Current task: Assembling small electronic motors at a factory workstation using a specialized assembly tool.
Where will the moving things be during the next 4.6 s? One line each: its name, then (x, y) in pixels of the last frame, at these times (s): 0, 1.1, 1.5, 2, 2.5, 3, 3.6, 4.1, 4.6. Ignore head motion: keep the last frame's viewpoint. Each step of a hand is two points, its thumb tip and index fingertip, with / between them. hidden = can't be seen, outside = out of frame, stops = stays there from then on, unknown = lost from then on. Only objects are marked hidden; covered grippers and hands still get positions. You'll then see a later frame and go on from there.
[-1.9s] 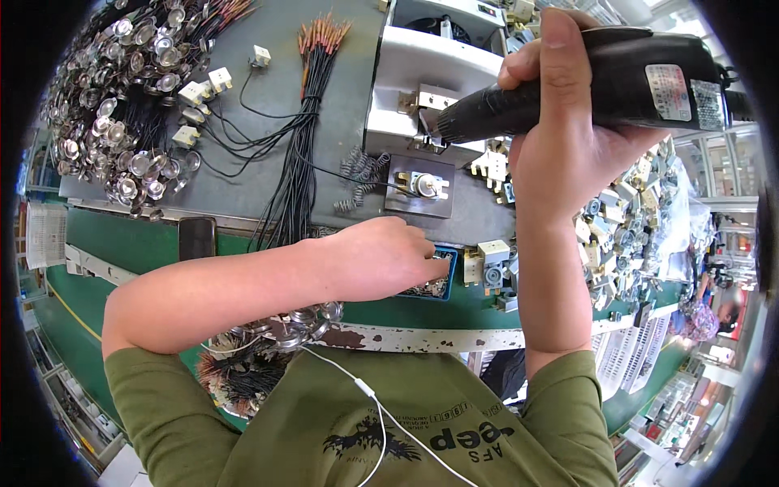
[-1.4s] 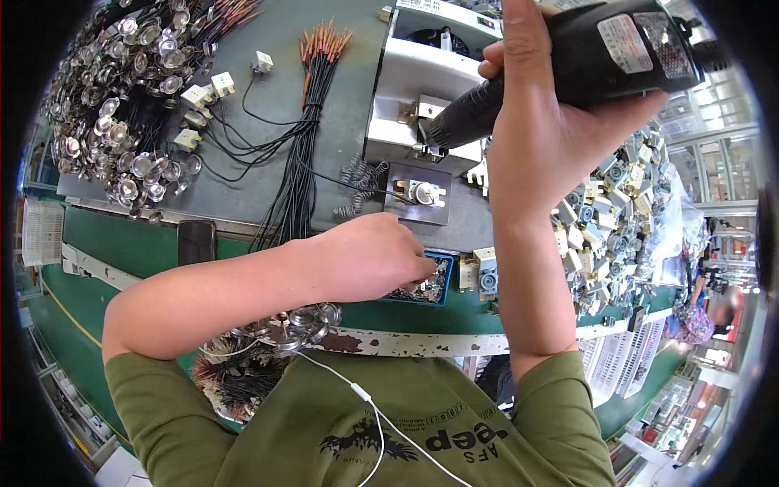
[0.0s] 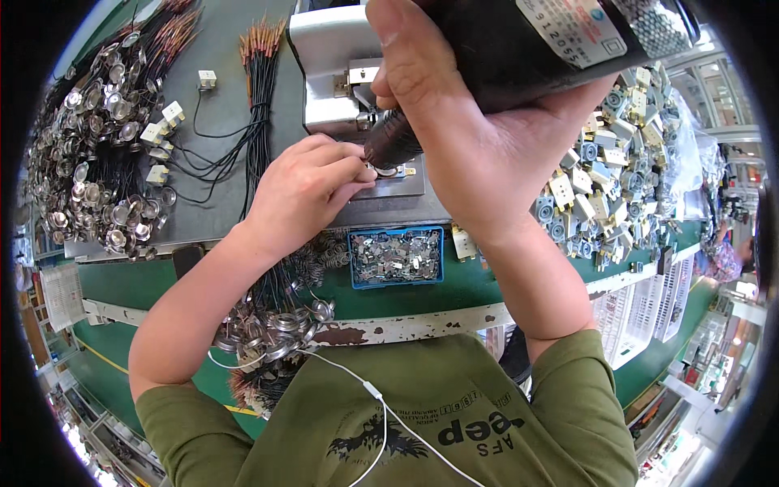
black electric screwdriver: (511, 49) (469, 46) (518, 34) (544, 40) (539, 11) outside (452, 36) (434, 38) (479, 27)
left hand: (355, 188)/(359, 176) (369, 183)/(363, 156) (372, 186)/(368, 169) (371, 186)/(365, 178) (370, 185)/(367, 178) (373, 188)/(372, 179) (359, 188)/(360, 179) (363, 185)/(361, 178) (373, 183)/(360, 158)
right hand: (297, 43)/outside (304, 39)/outside (359, 1)/outside outside outside outside (285, 25)/outside (269, 89)/outside (290, 77)/(302, 48)

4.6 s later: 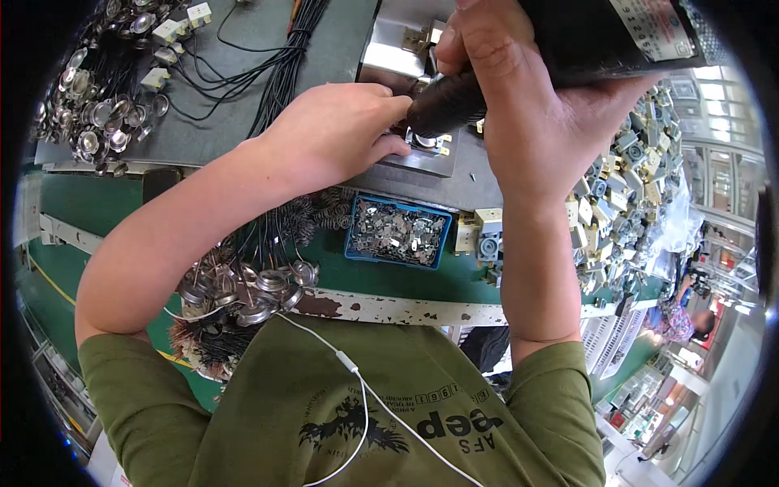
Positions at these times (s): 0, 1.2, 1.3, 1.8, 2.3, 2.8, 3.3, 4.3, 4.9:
grey thermostat housing with brass tabs: hidden hidden hidden hidden (507, 131) (554, 167) (423, 134) (431, 136) (431, 136)
left hand: (396, 149)/(389, 120) (180, 2)/outside (193, 9)/outside (325, 129)/(333, 120) (323, 111)/(328, 97) (298, 85)/(309, 72) (246, 109)/(262, 102) (176, 175)/(186, 175) (219, 187)/(234, 180)
right hand: outside (486, 178)/(483, 155) (492, 177)/(490, 154) (576, 47)/(584, 35) (522, 141)/(525, 122) (570, 163)/(554, 144) (431, 150)/(419, 120) (267, 157)/(265, 153) (356, 200)/(338, 163)

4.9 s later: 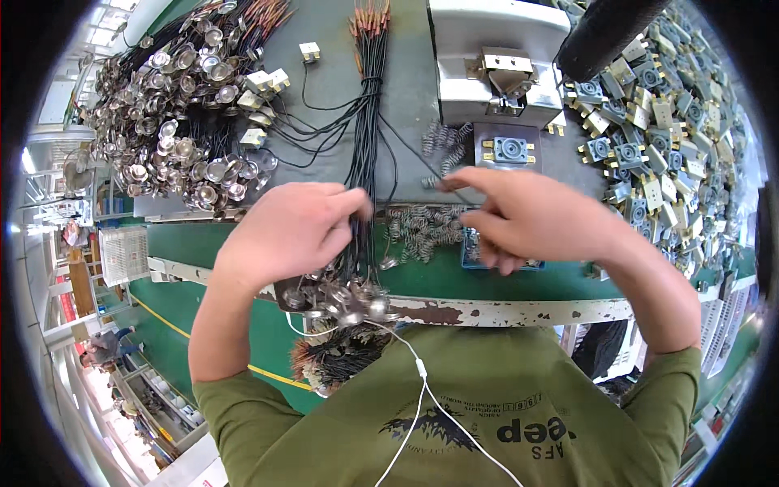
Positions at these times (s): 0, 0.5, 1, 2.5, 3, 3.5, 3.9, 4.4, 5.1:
black electric screwdriver: (609, 30) (609, 30) (609, 30) (609, 30) (609, 30) (609, 30) (609, 30) (609, 30) (665, 77)
round metal capsule with black lead: hidden hidden (556, 205) (542, 177) (564, 173) (547, 174) (516, 200) (513, 151) (507, 154)
left hand: (341, 222)/(354, 215) (401, 200)/(401, 183) (495, 154)/(498, 140) (480, 184)/(480, 168) (485, 193)/(482, 181) (483, 194)/(489, 176) (493, 215)/(480, 183) (500, 166)/(505, 139) (491, 168)/(500, 141)
right hand: (461, 217)/(441, 188) (520, 230)/(508, 209) (535, 217)/(527, 181) (546, 174)/(521, 147) (553, 187)/(537, 154) (538, 193)/(541, 146) (521, 215)/(503, 187) (648, 127)/(641, 68) unknown

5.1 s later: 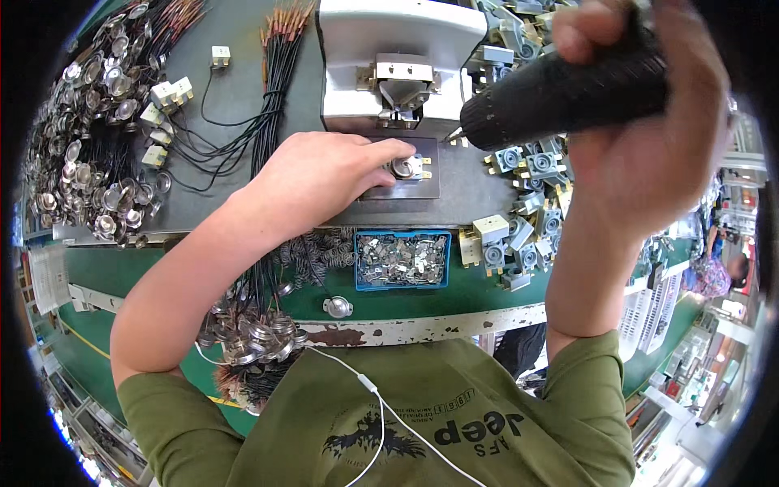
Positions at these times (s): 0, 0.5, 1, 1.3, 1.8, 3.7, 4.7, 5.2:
black electric screwdriver: (596, 88) (585, 23) (572, 10) (573, 18) outside (559, 69) (571, 91) (596, 42)
left hand: (385, 183)/(397, 153) (389, 185)/(395, 156) (391, 186)/(401, 153) (391, 186)/(403, 153) (392, 182)/(388, 159) (389, 177)/(395, 147) (408, 262)/(407, 257) (408, 275)/(410, 267)
right hand: (625, 2)/outside outside outside outside outside (526, 43)/(522, 23) (620, 85)/(589, 21) outside

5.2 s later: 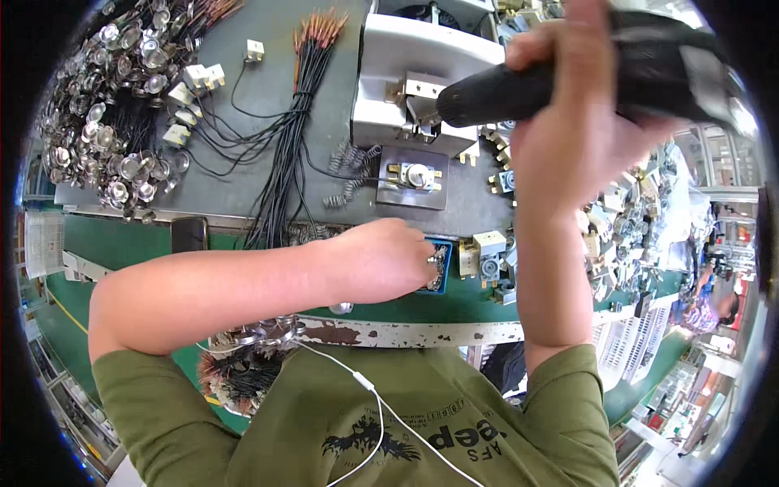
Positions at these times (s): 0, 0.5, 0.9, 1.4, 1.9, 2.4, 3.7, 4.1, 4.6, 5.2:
black electric screwdriver: (596, 79) (552, 24) (511, 36) (536, 91) (449, 71) (487, 84) (577, 52) stops
grey thermostat housing with brass tabs: hidden hidden hidden hidden hidden (547, 179) (547, 179) (414, 184) (410, 176) (410, 176)
tangled small coil springs: hidden hidden hidden hidden hidden hidden (335, 199) (327, 183) (347, 181) (354, 181)
left hand: (407, 280)/(409, 273) (401, 278)/(405, 272) (387, 181)/(388, 174) (380, 189)/(384, 179) (378, 192)/(384, 178) (399, 186)/(386, 160) (321, 180)/(321, 164) (326, 199)/(319, 181) (345, 198)/(351, 174) (351, 193)/(347, 169)
right hand: (563, 4)/(588, 4) (452, 12)/outside outside (461, 22)/outside (401, 28)/outside (373, 83)/(440, 1) (541, 198)/(530, 169) (422, 202)/(423, 178) (408, 203)/(395, 181) (371, 187)/(376, 183)

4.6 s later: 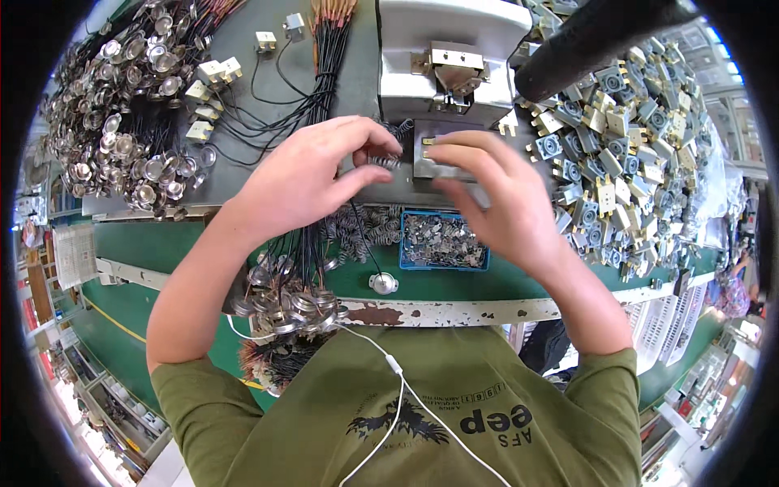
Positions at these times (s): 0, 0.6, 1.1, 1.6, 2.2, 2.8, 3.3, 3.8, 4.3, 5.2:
tangled small coil springs: (382, 161) (389, 160) (403, 157) (390, 150) (388, 143) (398, 146) (400, 158) (405, 169) (381, 132) (375, 141)
left hand: (382, 178)/(386, 153) (387, 172)/(381, 147) (369, 162)/(376, 147) (378, 158)/(367, 135) (367, 152)/(360, 126) (388, 156)/(366, 133) (383, 166)/(373, 151) (381, 169)/(387, 156) (364, 132)/(362, 100) (333, 202)/(345, 187)
right hand: (448, 179)/(433, 157) (408, 165)/(413, 161) (428, 125)/(415, 155) (404, 152)/(403, 123) (393, 168)/(384, 126) (402, 170)/(402, 137) (402, 180)/(411, 176) (409, 133)/(386, 144) (384, 138)/(380, 115) (376, 134)/(385, 121)

